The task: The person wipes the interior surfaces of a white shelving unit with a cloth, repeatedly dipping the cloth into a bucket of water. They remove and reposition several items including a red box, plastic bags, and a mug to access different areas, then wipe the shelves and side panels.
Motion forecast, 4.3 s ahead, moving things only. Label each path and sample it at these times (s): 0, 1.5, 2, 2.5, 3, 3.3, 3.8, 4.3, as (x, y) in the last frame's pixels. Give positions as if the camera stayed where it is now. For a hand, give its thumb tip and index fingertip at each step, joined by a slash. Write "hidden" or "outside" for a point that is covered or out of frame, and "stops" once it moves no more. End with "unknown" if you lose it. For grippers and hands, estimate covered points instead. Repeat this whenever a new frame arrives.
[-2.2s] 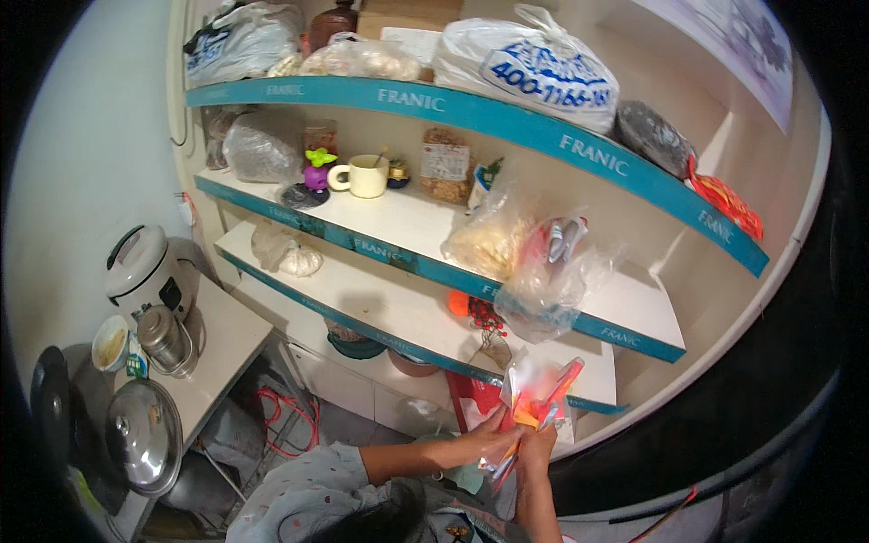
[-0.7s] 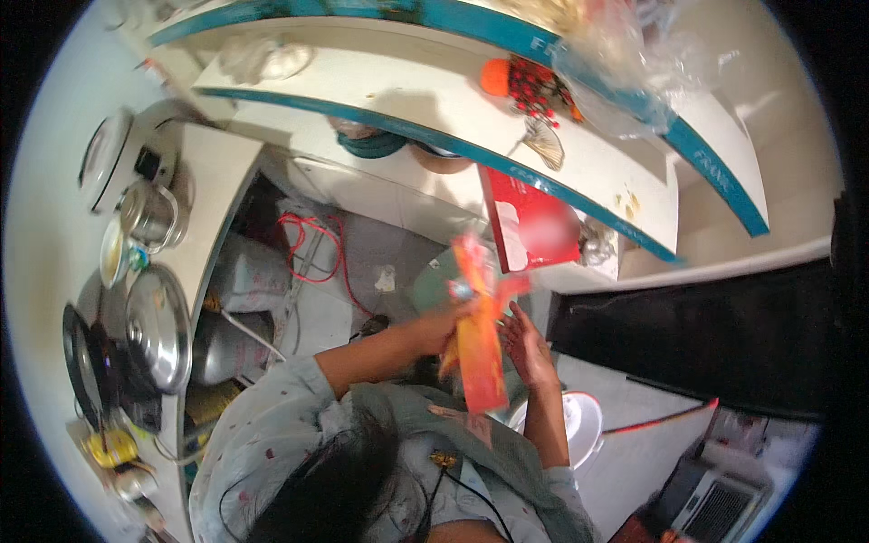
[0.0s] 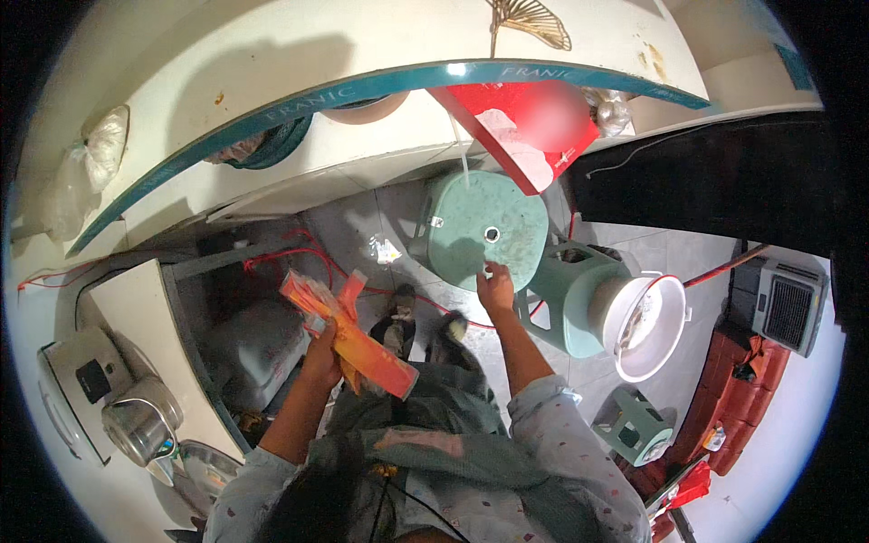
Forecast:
bundle of red and orange plastic packets: (348, 335) (404, 341) (413, 337) (420, 335) (482, 345) (489, 318) (524, 285) (529, 291)
tall green plastic stool: (486, 233) (491, 370) (506, 402) stops
left hand: (330, 319)/(345, 316) (399, 331)/(400, 326) (411, 325)/(413, 319) (420, 328)/(423, 322) (477, 337)/(482, 336) (492, 315)/(492, 312) (497, 265)/(498, 253) (485, 147)/(491, 137)
right hand: (479, 273)/(489, 263) (494, 403)/(498, 409) (532, 430)/(523, 444) (528, 432)/(516, 436) (484, 372)/(490, 350) (473, 337)/(473, 323) (502, 300)/(504, 288) (501, 308)/(506, 296)

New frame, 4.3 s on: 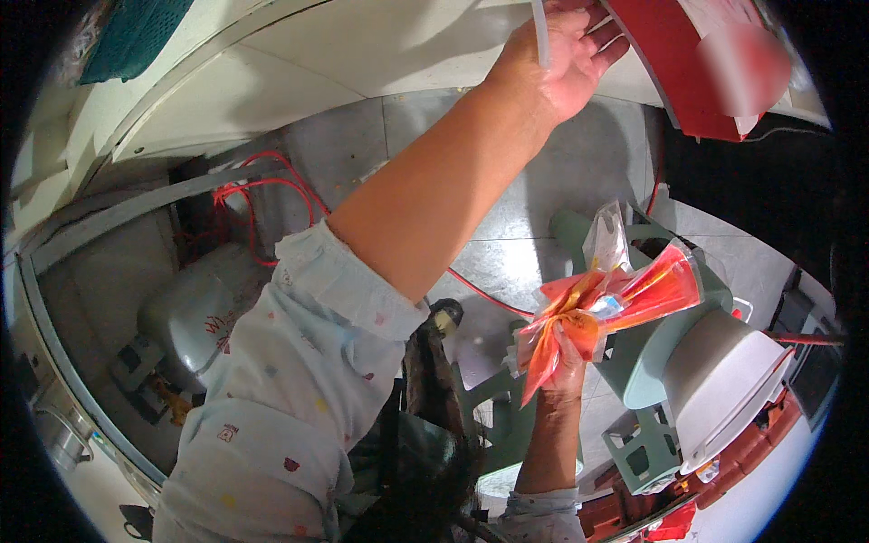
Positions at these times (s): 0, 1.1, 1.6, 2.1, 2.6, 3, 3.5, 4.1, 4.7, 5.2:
bundle of red and orange plastic packets: (604, 310) (594, 308) (588, 308) (575, 303) (556, 306) (548, 306) (535, 306) (533, 304) (531, 306) (462, 237)
left hand: (589, 7)/outside (333, 39)/(313, 17) (328, 61)/(333, 9) (606, 100)/(616, 68) (657, 12)/(658, 2) (572, 37)/(562, 24) (637, 47)/(632, 10) (642, 41)/(671, 1) (595, 61)/(599, 38) (467, 256)/(459, 247)
right hand: (554, 329)/(564, 305) (557, 333)/(564, 309) (555, 336)/(555, 316) (562, 328)/(553, 304) (533, 326)/(538, 307) (531, 327)/(531, 306) (515, 322)/(520, 303) (515, 316)/(520, 301) (526, 317)/(515, 299) (453, 271)/(459, 254)

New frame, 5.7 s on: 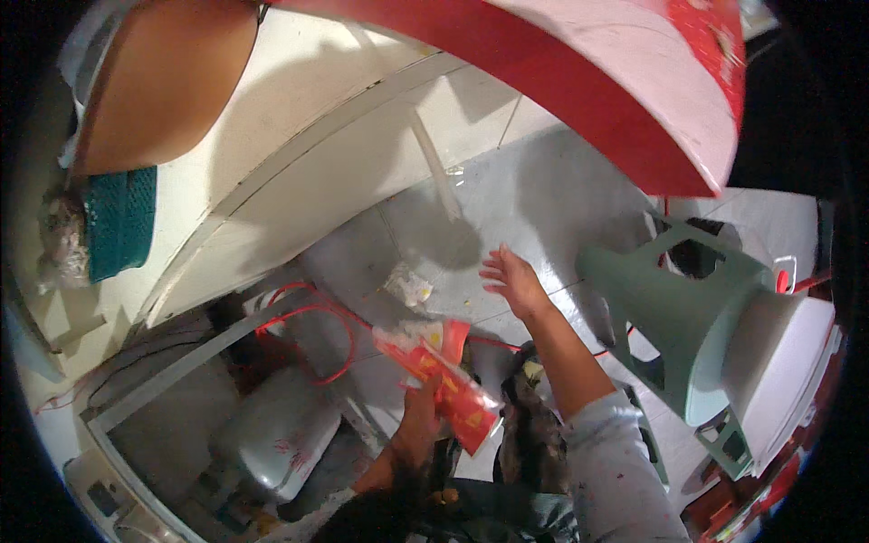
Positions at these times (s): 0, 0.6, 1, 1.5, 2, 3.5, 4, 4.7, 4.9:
bundle of red and orange plastic packets: (439, 376) (423, 360) (432, 365) (425, 357) (414, 357) (494, 446) (513, 403) (529, 305) (500, 254)
white cabinet door: (414, 149) (440, 141) (432, 132) (434, 131) (436, 141) (383, 303) (386, 295) stops
small red plastic packet: hidden hidden hidden hidden hidden hidden hidden (512, 357) (533, 346)
left hand: (435, 375)/(437, 368) (420, 366)/(421, 357) (425, 362)/(432, 363) (418, 361)/(423, 361) (409, 362)/(415, 364) (479, 390)/(476, 383) (494, 390)/(491, 380) (505, 376)/(501, 361) (512, 374)/(508, 359)
right hand: (502, 245)/(488, 253) (509, 150)/(485, 152) (509, 156)/(481, 157) (516, 153)/(492, 147) (512, 148)/(494, 142) (474, 304)/(466, 308) (518, 335)/(514, 332) (523, 311)/(522, 302) (494, 269)/(491, 263)

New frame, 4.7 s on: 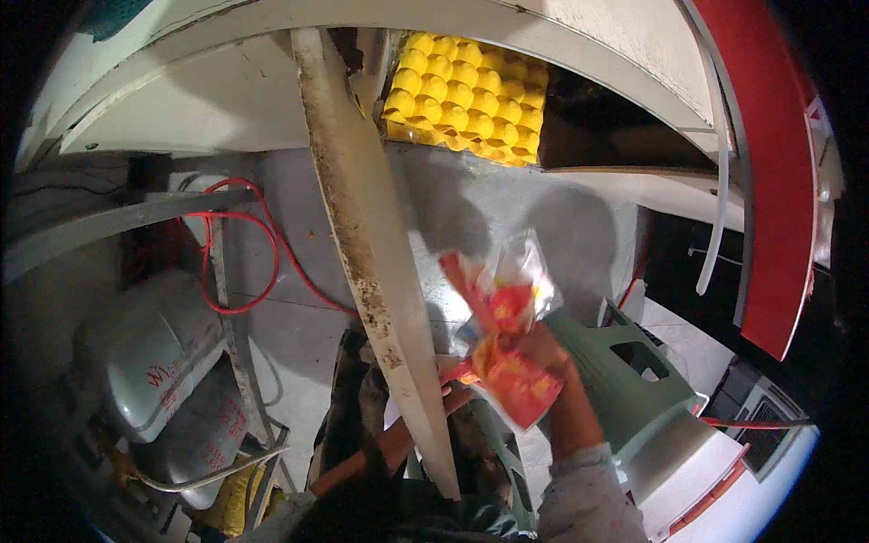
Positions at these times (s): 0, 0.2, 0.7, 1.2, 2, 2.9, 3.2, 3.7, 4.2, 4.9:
bundle of red and orange plastic packets: (506, 333) (517, 275) (525, 261) (468, 61) (468, 61) hidden hidden hidden hidden hidden
white cabinet door: (373, 258) (373, 258) (373, 258) (373, 258) (373, 258) (499, 197) (504, 123) (504, 122) (516, 143) (516, 143)
flat red gift box: (774, 170) (774, 170) (774, 170) (774, 170) (774, 170) (774, 170) (774, 170) (774, 170) (774, 170) (787, 203)
small red plastic packet: (459, 372) (484, 370) (479, 397) (483, 390) hidden hidden hidden hidden hidden hidden
left hand: (447, 388)/(443, 371) (455, 390)/(451, 371) (458, 386)/(454, 365) (454, 382)/(449, 359) (452, 392)/(451, 362) (481, 378)/(480, 343) (475, 373)/(476, 344) (473, 377)/(477, 355) (464, 384)/(469, 366) (432, 374)/(431, 362)
right hand: (502, 336)/(497, 325) (512, 289)/(503, 279) (534, 251)/(515, 246) (471, 332)/(462, 303) (516, 270)/(507, 249) (581, 288)/(581, 269) (620, 195)/(604, 208) (591, 189)/(588, 189) (718, 199)/(712, 190) (783, 314)/(767, 265)

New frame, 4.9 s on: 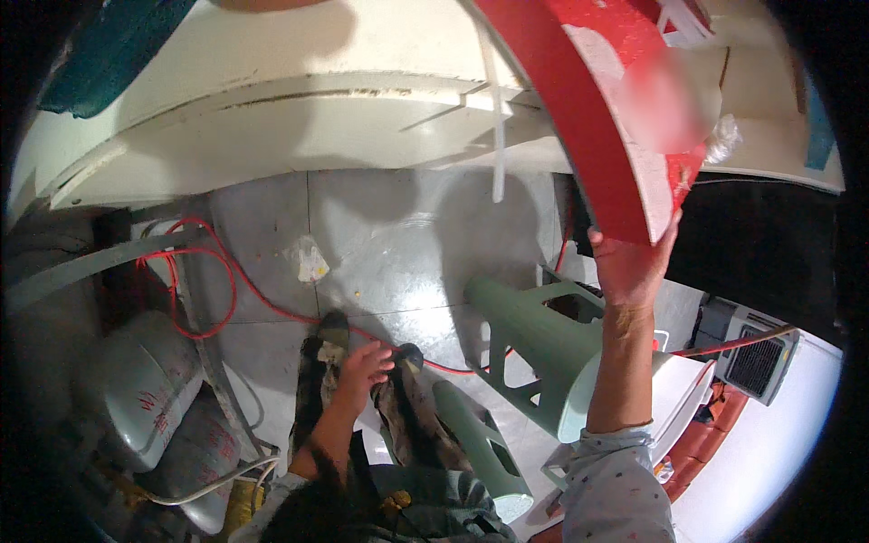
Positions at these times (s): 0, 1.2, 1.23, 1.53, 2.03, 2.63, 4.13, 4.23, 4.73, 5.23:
flat red gift box: (618, 109) (639, 188) (644, 196) (620, 401) (756, 425) hidden hidden hidden hidden hidden
gray-brown cloth: hidden hidden hidden hidden hidden hidden (597, 384) (625, 397) (655, 402) (626, 379)
left hand: (379, 355)/(379, 346) (364, 349)/(372, 326) (357, 338)/(369, 314) (354, 384)/(413, 339) outside/(624, 477) unknown
right hand: (681, 215)/(646, 176) (665, 318)/(645, 287) (665, 337)/(645, 304) (642, 472)/(625, 434) (745, 443)/(727, 407) unknown

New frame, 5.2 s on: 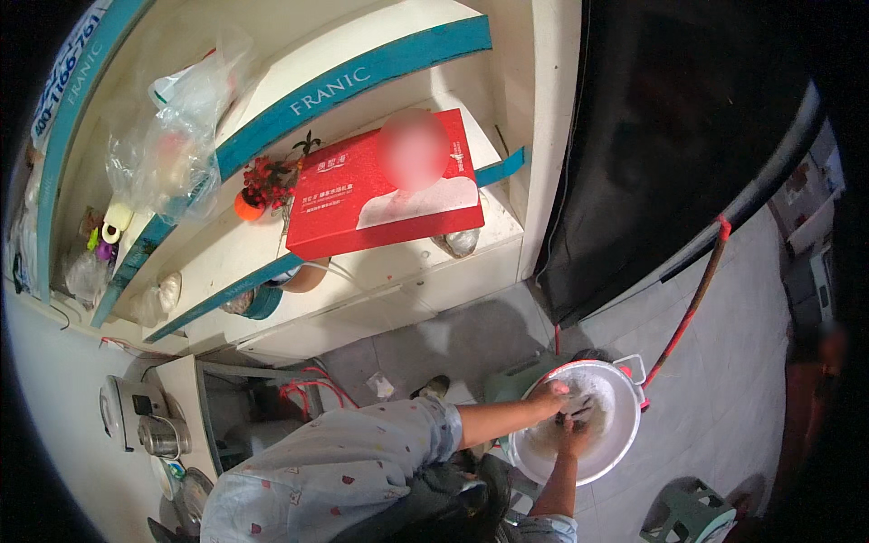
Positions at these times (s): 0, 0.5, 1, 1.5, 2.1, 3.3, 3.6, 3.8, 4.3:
gray-brown cloth: (576, 407) (592, 415) (570, 418) (590, 434) (574, 436) (569, 450) (585, 446) (588, 450) (569, 416)
left hand: (565, 398)/(566, 391) (585, 390)/(584, 402) (587, 422)/(585, 427) (592, 425)/(595, 433) (565, 449)/(569, 431) (563, 460)/(557, 457) (563, 457)/(569, 432) (584, 444)/(572, 432) (552, 365)/(561, 354)
right hand: (568, 415)/(575, 418) (612, 420)/(607, 413) (577, 438)/(578, 435) (612, 436)/(595, 415) (578, 427)/(577, 430) (584, 424)/(579, 433) (611, 429)/(597, 430) (620, 447)/(610, 430) (616, 432)/(617, 409)

